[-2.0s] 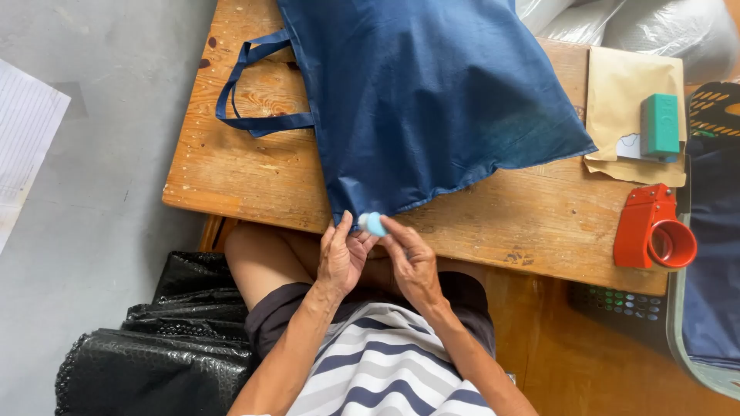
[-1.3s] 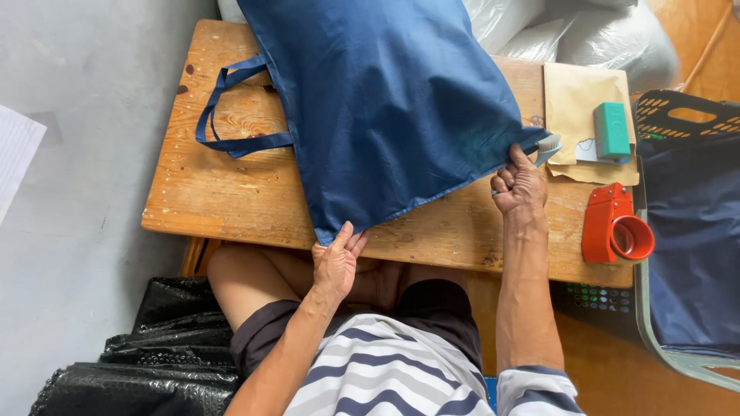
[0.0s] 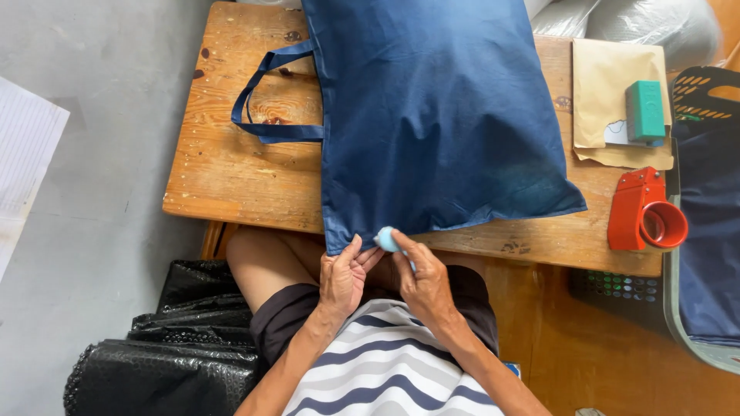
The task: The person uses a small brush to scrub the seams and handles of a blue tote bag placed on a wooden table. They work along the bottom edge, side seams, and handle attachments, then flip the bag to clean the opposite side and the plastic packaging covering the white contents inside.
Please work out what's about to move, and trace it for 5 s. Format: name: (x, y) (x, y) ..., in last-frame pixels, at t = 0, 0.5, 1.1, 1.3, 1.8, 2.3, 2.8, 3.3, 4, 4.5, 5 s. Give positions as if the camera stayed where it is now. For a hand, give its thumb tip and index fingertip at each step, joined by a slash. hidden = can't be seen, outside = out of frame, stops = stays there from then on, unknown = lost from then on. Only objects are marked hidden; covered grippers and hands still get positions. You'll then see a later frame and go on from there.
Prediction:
filled blue tote bag: (434, 104) (431, 106) (433, 107) (433, 109) (433, 111) (430, 113) (425, 109) (426, 111) (420, 115) (428, 111) (428, 106)
small light blue brush: (391, 242) (365, 249) (396, 235) (425, 228) (475, 226) (426, 231) (395, 240) (428, 224) (431, 231) (475, 225) (502, 233)
left hand: (361, 237)/(365, 231) (351, 243)/(359, 241) (366, 221)/(385, 233) (370, 223)/(394, 230) (374, 217)/(398, 214) (389, 220)/(410, 225) (380, 219)/(399, 231) (391, 216)/(413, 226) (413, 220)/(432, 226) (414, 218)/(436, 221) (444, 215)/(467, 220)
right hand: (395, 253)/(388, 231) (369, 261)/(363, 241) (402, 247)/(399, 227) (429, 240)/(428, 218) (477, 239)/(483, 215) (422, 238)/(424, 216) (398, 253)/(395, 232) (435, 239)/(434, 216) (436, 247)/(435, 226) (479, 240)/(482, 218) (503, 245)/(508, 223)

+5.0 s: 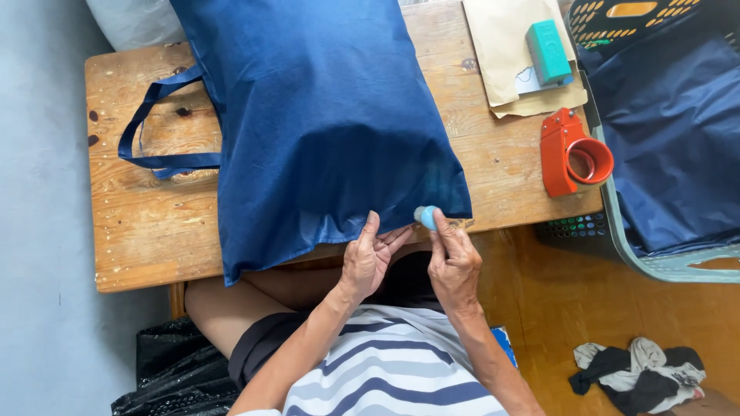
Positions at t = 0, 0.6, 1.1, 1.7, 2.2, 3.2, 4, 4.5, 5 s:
filled blue tote bag: (324, 113) (320, 118) (322, 116) (322, 114) (322, 113) (345, 107) (364, 94) stops
small light blue brush: (430, 220) (419, 225) (459, 213) (467, 214) (468, 221) (494, 199) (373, 212) (328, 252) (334, 243)
left hand: (374, 216)/(399, 214) (407, 214)/(426, 214) (406, 205)/(428, 206) (430, 206)/(447, 209) (426, 201)/(446, 205) (326, 197)/(271, 164) (280, 210)/(300, 225) (310, 252)/(315, 258) (311, 258)/(308, 247)
right hand: (435, 231)/(432, 208) (423, 240)/(421, 220) (464, 226)/(466, 205) (474, 228)/(473, 208) (469, 234)/(474, 213) (465, 202)/(494, 176) (350, 227)/(390, 205) (339, 261)/(330, 245) (343, 252)/(336, 233)

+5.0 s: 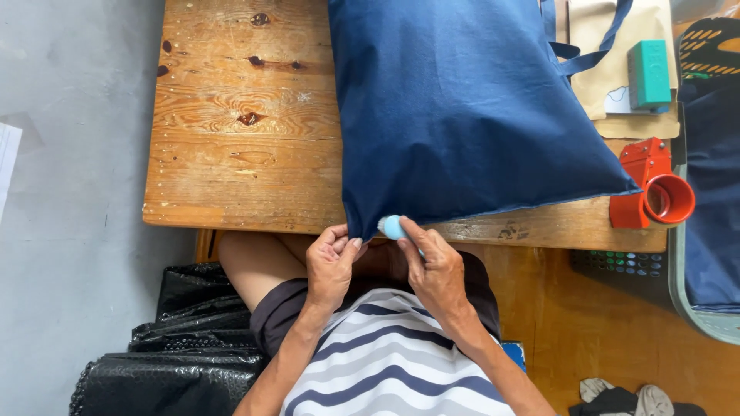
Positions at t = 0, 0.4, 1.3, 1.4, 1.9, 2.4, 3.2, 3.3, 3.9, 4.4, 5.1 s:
filled blue tote bag: (457, 87) (459, 94) (456, 90) (454, 88) (460, 92) (460, 93) (459, 95) (454, 99) (452, 102) (447, 101) (443, 102)
small light blue brush: (395, 229) (387, 235) (397, 234) (422, 232) (406, 231) (412, 229) (436, 242) (435, 233) (409, 237) (401, 249) (450, 228)
left hand: (361, 237)/(359, 225) (358, 240)/(356, 228) (347, 235)/(352, 230) (348, 231)/(353, 227) (361, 227)/(378, 225) (362, 230)/(378, 225) (395, 217)/(416, 217) (398, 217)/(420, 219) (387, 220)/(406, 224) (380, 219)/(397, 233) (390, 215)/(417, 216)
right hand: (403, 239)/(399, 219) (393, 245)/(390, 228) (404, 244)/(402, 227) (426, 242)/(425, 223) (411, 242)/(411, 223) (418, 240)/(419, 221) (439, 251)/(437, 229) (438, 244)/(438, 222) (414, 248)/(412, 228) (405, 258)/(400, 238) (453, 239)/(456, 220)

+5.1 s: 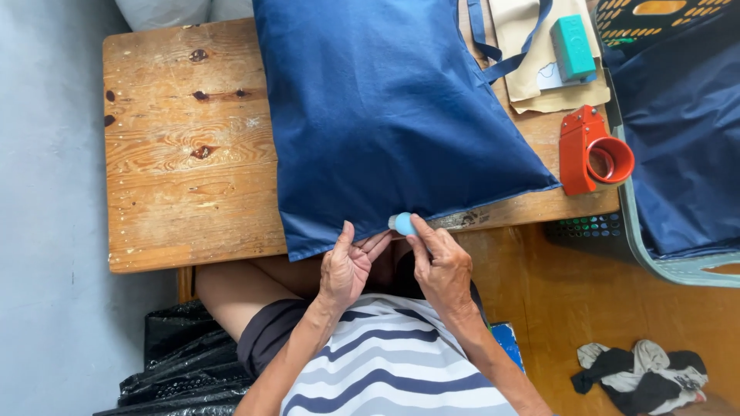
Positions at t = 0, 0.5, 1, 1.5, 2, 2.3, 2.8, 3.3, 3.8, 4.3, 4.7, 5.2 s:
filled blue tote bag: (379, 106) (378, 108) (377, 109) (376, 110) (376, 110) (378, 107) (374, 110) (374, 107) (368, 105) (370, 97) (368, 93) (379, 90)
small light blue brush: (406, 225) (412, 224) (390, 232) (390, 232) (405, 228) (424, 224) (445, 220) (424, 228) (446, 226) (470, 219) (470, 218) (506, 213)
left hand: (350, 222)/(376, 219) (351, 222)/(377, 216) (368, 221)/(391, 222) (369, 224)/(393, 227) (384, 213)/(406, 221) (393, 211)/(419, 216) (408, 208)/(436, 211) (404, 214)/(427, 218) (423, 210)/(444, 219) (427, 208)/(446, 211) (442, 204)/(459, 209) (448, 194)/(469, 197)
right hand: (411, 235)/(411, 216) (418, 232)/(417, 214) (398, 244)/(394, 223) (394, 243)/(392, 225) (411, 240)/(411, 221) (426, 234)/(427, 215) (449, 231)/(452, 213) (427, 241)/(429, 222) (446, 236)/(450, 217) (474, 231)/(478, 213) (470, 231)/(475, 213) (507, 223)/(513, 207)

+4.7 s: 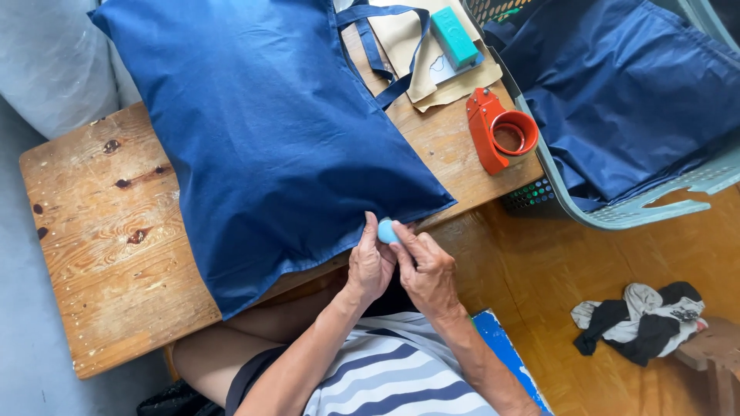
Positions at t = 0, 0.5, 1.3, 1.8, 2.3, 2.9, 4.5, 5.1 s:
filled blue tote bag: (266, 141) (268, 139) (264, 136) (266, 134) (264, 132) (265, 134) (242, 137) (236, 123)
small light blue brush: (390, 232) (424, 216) (440, 209) (455, 203) (464, 202) (457, 203) (329, 198) (307, 173)
left hand: (372, 222)/(392, 220) (367, 214)/(392, 209) (391, 209)/(413, 207) (413, 202)/(430, 198) (408, 203)/(425, 196) (405, 206)/(423, 198) (234, 215)/(217, 211) (181, 145)/(177, 157)
right hand: (394, 244)/(392, 226) (428, 225)/(430, 208) (443, 217)/(446, 201) (454, 211)/(459, 193) (467, 206)/(469, 192) (458, 208)/(460, 191) (310, 215)/(323, 218) (293, 190)/(307, 196)

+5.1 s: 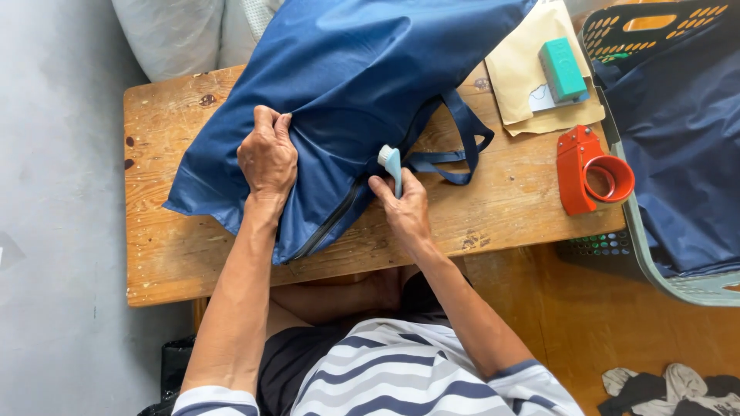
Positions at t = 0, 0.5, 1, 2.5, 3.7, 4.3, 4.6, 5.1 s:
filled blue tote bag: (341, 104) (335, 113) (337, 89) (337, 82) (340, 87) (336, 88) (328, 88) (330, 96)
small light blue brush: (392, 166) hidden hidden (365, 106) (339, 133) (342, 135) (362, 204) (341, 229)
left hand: (286, 113)/(278, 123) (330, 136)/(327, 113) (335, 84)/(324, 81) (347, 159)/(337, 118) (327, 217)/(317, 199) (316, 235)/(314, 215) (301, 229)/(304, 214) (297, 238)/(295, 221)

